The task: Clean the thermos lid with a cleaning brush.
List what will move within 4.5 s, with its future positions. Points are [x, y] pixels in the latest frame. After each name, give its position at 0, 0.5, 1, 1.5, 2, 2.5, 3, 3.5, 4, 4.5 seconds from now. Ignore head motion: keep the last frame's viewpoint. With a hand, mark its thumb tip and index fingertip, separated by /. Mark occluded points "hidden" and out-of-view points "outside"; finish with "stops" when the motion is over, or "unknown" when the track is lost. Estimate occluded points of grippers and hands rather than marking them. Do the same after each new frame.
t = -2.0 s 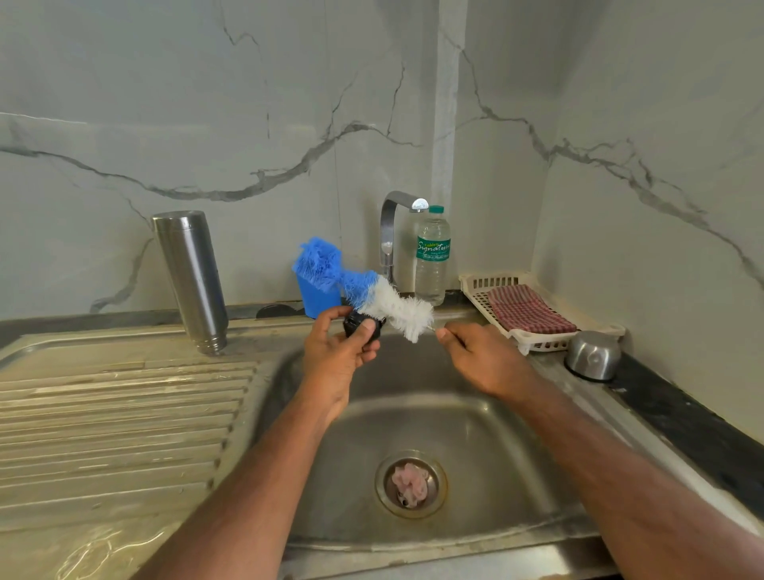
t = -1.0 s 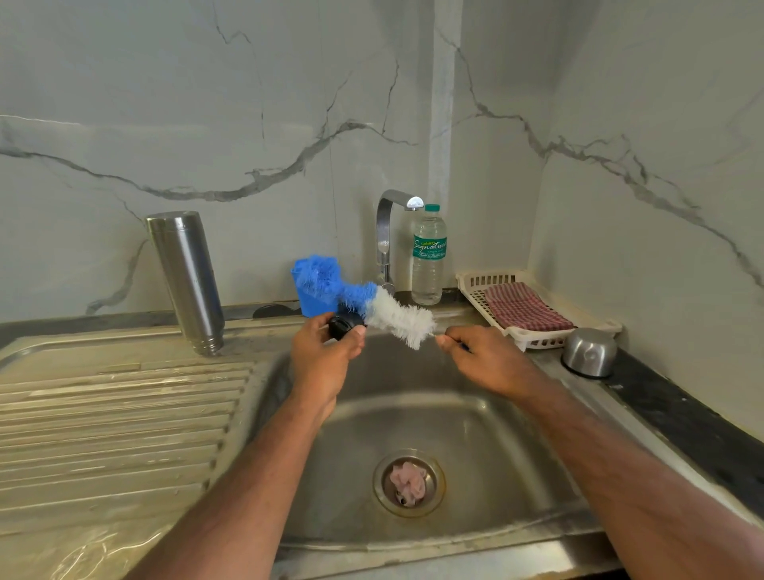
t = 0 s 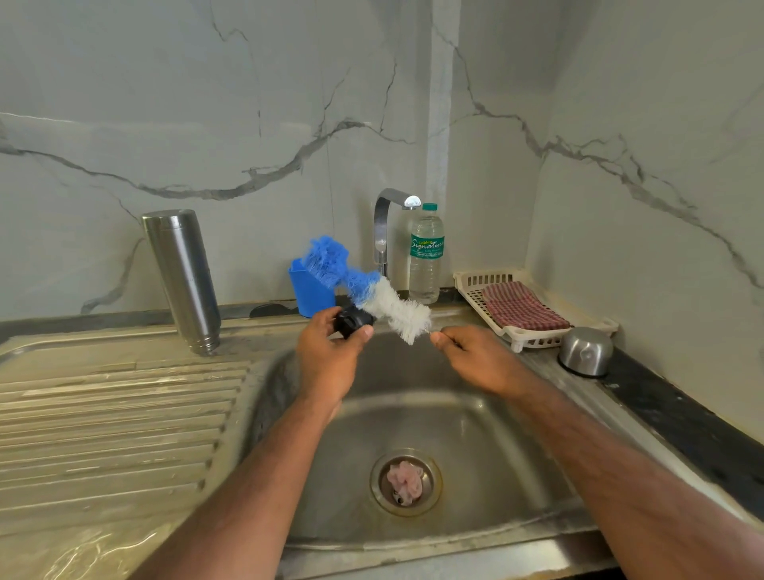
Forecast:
blue and white bottle brush: [384, 300] [384, 302] [393, 296] [379, 288] [373, 295] [377, 309] [381, 314] [382, 293] [387, 279] [390, 295]
black thermos stopper: [352, 321] [352, 322] [378, 322] [356, 321] [367, 327] [342, 324] [338, 325] [357, 319] [365, 310] [346, 306]
left hand: [372, 329]/[348, 311] [372, 335]/[346, 307] [387, 347]/[376, 307] [355, 314]/[361, 318] [359, 311]/[367, 323] [339, 311]/[345, 319] [347, 319]/[343, 325] [372, 335]/[356, 308] [363, 323]/[360, 303] [343, 311]/[343, 304]
right hand: [434, 334]/[456, 361] [433, 336]/[454, 365] [435, 331]/[453, 361] [422, 329]/[439, 359] [421, 328]/[439, 354] [428, 338]/[450, 363] [432, 342]/[451, 366] [429, 330]/[447, 357] [427, 325]/[442, 357] [432, 332]/[456, 361]

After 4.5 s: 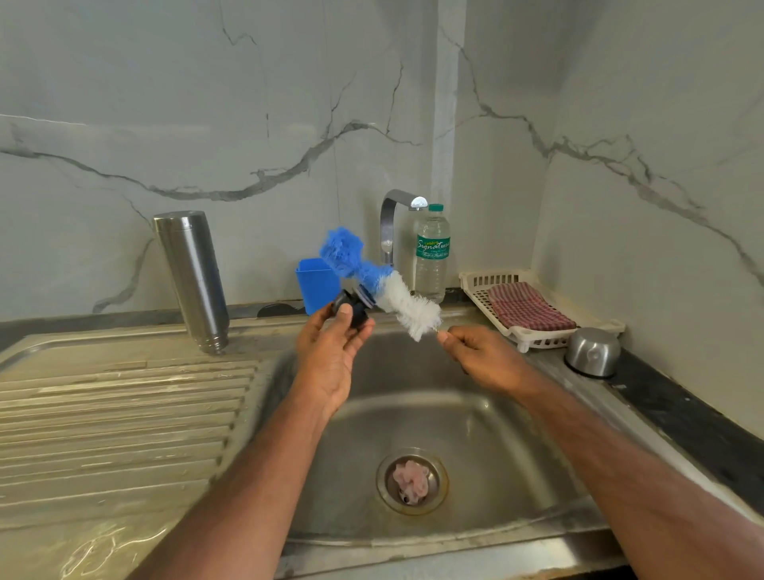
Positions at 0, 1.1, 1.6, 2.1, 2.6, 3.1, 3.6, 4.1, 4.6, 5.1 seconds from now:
blue and white bottle brush: [396, 295] [377, 313] [385, 299] [386, 304] [375, 308] [380, 305] [370, 308] [379, 309] [383, 299] [378, 301]
black thermos stopper: [353, 306] [335, 318] [355, 322] [360, 331] [364, 336] [356, 328] [357, 332] [339, 321] [366, 327] [350, 323]
left hand: [351, 312]/[350, 305] [334, 306]/[338, 305] [362, 318]/[358, 314] [377, 339]/[367, 320] [382, 349]/[370, 326] [377, 340]/[356, 320] [379, 340]/[368, 319] [361, 323]/[334, 310] [389, 336]/[361, 317] [364, 324]/[345, 322]
right hand: [439, 333]/[462, 362] [427, 344]/[452, 371] [426, 337]/[447, 364] [434, 340]/[456, 367] [425, 341]/[448, 369] [422, 341]/[448, 368] [418, 344]/[442, 370] [426, 344]/[453, 370] [422, 340]/[443, 367] [422, 338]/[442, 367]

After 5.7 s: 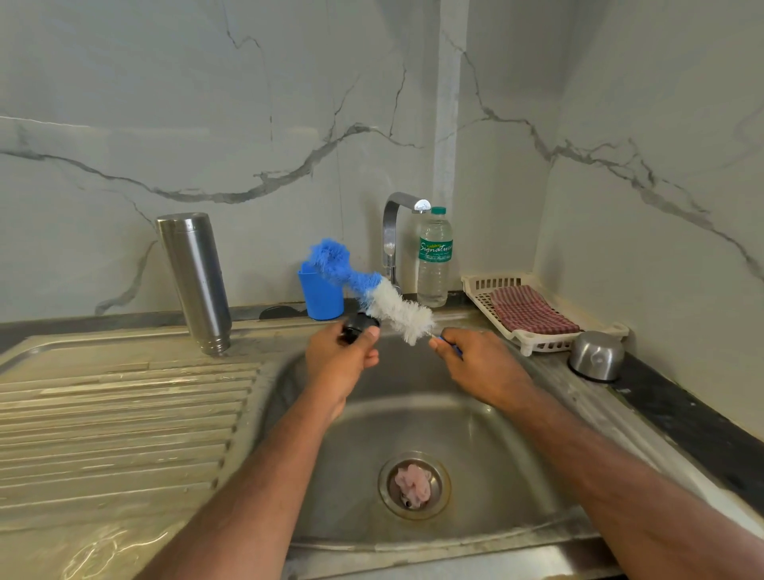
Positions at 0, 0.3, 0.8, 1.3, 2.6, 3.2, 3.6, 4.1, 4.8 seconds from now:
black thermos stopper: [359, 328] [344, 323] [375, 321] [371, 331] [370, 342] [345, 333] [357, 336] [338, 317] [357, 313]
left hand: [374, 331]/[371, 328] [359, 325]/[349, 327] [377, 345]/[371, 307] [365, 319]/[374, 330] [370, 329]/[372, 341] [343, 318]/[352, 329] [353, 324]/[361, 332] [336, 311]/[348, 316] [357, 329]/[355, 304]
right hand: [432, 340]/[451, 363] [433, 345]/[453, 369] [443, 335]/[467, 364] [424, 334]/[446, 362] [430, 342]/[446, 366] [428, 346]/[448, 369] [426, 343]/[446, 367] [425, 342]/[445, 367] [431, 331]/[451, 360]

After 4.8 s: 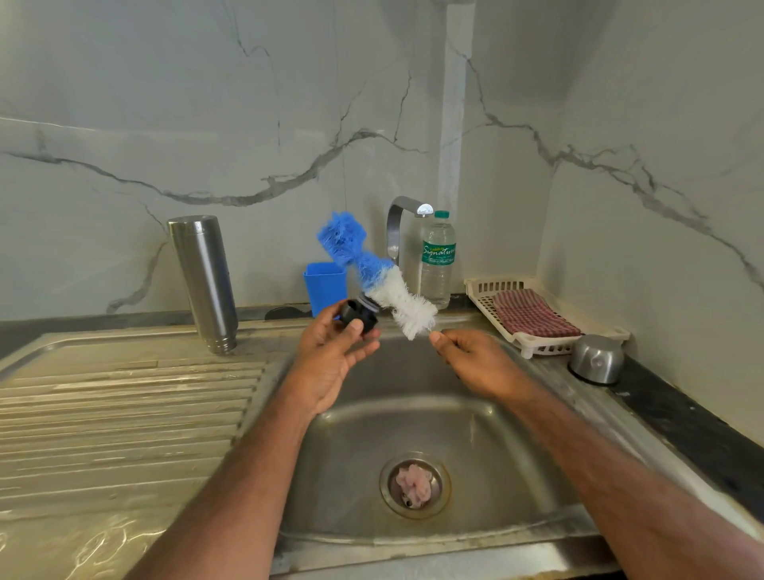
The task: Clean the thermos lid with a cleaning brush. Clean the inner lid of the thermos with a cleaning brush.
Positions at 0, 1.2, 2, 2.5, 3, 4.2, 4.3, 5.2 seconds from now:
blue and white bottle brush: [393, 291] [384, 310] [343, 292] [317, 298] [334, 302] [615, 284] [605, 283] [395, 342]
black thermos stopper: [359, 315] [346, 324] [265, 333] [265, 327] [262, 324] [256, 328] stops
steel thermos cup lid: [596, 359] [596, 359] [596, 359] [596, 359] [596, 359] [601, 360] [597, 355] [330, 345]
left hand: [359, 329]/[358, 305] [361, 332]/[336, 306] [280, 338]/[248, 315] [273, 334]/[257, 325] [275, 324]/[257, 320] [626, 380]/[599, 343] [621, 374]/[593, 345] [323, 318]/[339, 338]
right hand: [432, 333]/[451, 361] [431, 340]/[452, 368] [389, 316]/[407, 339] [362, 326]/[378, 351] [378, 327]/[393, 349] [660, 336]/[675, 378] [651, 338]/[659, 374] [462, 344]/[472, 343]

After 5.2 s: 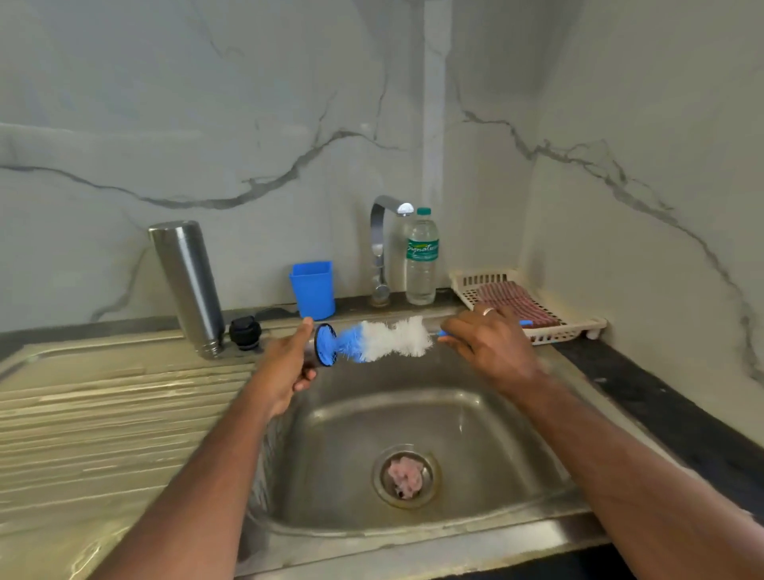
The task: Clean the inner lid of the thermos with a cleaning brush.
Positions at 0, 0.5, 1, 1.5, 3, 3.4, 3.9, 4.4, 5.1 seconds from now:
blue and white bottle brush: [381, 340] [382, 336] [379, 340] [371, 327] [356, 329] [349, 338] [354, 345] stops
steel thermos cup lid: [318, 344] [310, 339] [308, 336] [300, 330] [288, 334] [284, 325] [288, 331] [283, 331] [280, 329]
left hand: [309, 319]/[326, 338] [307, 323]/[316, 326] [308, 327]/[309, 317] [307, 323]/[301, 310] [278, 314]/[292, 324] [294, 340]/[289, 303] [298, 348]/[293, 309] [289, 326]/[288, 310] [296, 347]/[281, 313]
right hand: [446, 339]/[455, 338] [441, 336]/[447, 336] [434, 349]/[445, 355] [445, 331]/[453, 331] [444, 326]/[450, 329] [428, 353]/[448, 371] [429, 357]/[456, 377] [428, 357]/[447, 380] [426, 360]/[453, 383]

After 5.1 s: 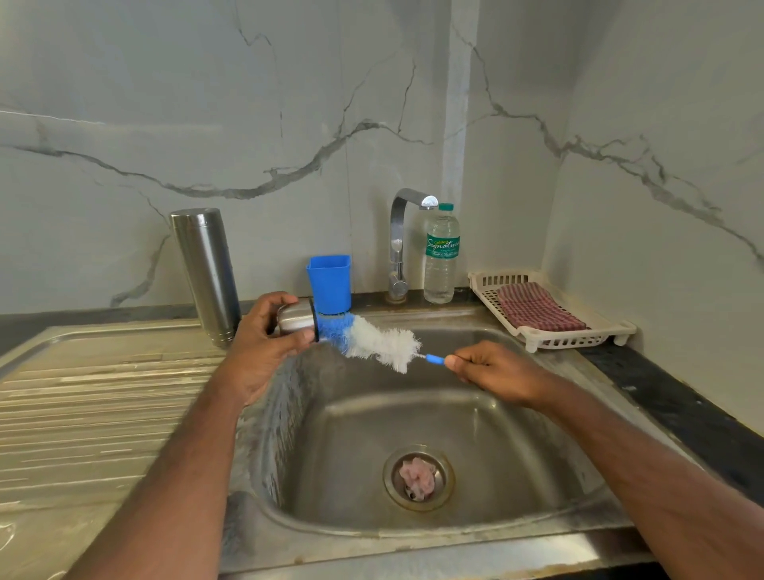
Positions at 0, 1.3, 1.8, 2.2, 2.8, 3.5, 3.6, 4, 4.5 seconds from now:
blue and white bottle brush: [369, 340] [360, 296] [360, 299] [361, 302] [375, 298] [375, 311] [376, 310] [372, 307] [375, 313]
steel thermos cup lid: [297, 321] [341, 324] [355, 334] [363, 335] [338, 323] [328, 324] [328, 324] [343, 334] [329, 325]
left hand: [313, 340]/[299, 305] [356, 325]/[339, 314] [377, 351]/[360, 316] [383, 344]/[364, 321] [356, 336]/[338, 310] [355, 339]/[332, 314] [350, 339]/[328, 316] [364, 351]/[344, 322] [354, 340]/[332, 317]
right hand: [445, 359]/[473, 384] [428, 344]/[432, 368] [416, 341]/[435, 378] [425, 343]/[431, 359] [439, 332]/[441, 362] [443, 334]/[463, 359] [441, 335]/[460, 359] [435, 335]/[455, 358] [443, 337]/[460, 361]

